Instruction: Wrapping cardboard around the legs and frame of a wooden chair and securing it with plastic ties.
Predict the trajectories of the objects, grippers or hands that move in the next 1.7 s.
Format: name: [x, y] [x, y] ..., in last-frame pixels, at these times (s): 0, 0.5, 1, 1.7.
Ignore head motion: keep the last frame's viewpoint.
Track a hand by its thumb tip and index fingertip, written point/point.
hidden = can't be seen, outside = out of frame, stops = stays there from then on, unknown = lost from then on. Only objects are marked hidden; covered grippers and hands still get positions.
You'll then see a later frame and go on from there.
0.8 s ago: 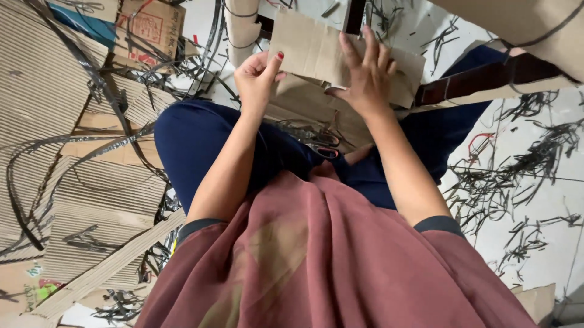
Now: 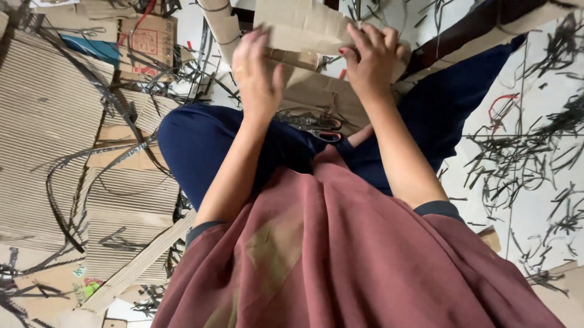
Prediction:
rectangular brown cardboard piece: [327, 33] [323, 40] [323, 41] [322, 50]
left hand: [281, 63]/[262, 35] [307, 38]/[306, 17] [309, 59]/[312, 24] [317, 133]/[321, 133]
right hand: [343, 46]/[349, 25] [342, 46]/[339, 28] [334, 55]/[338, 27] [306, 113]/[305, 115]

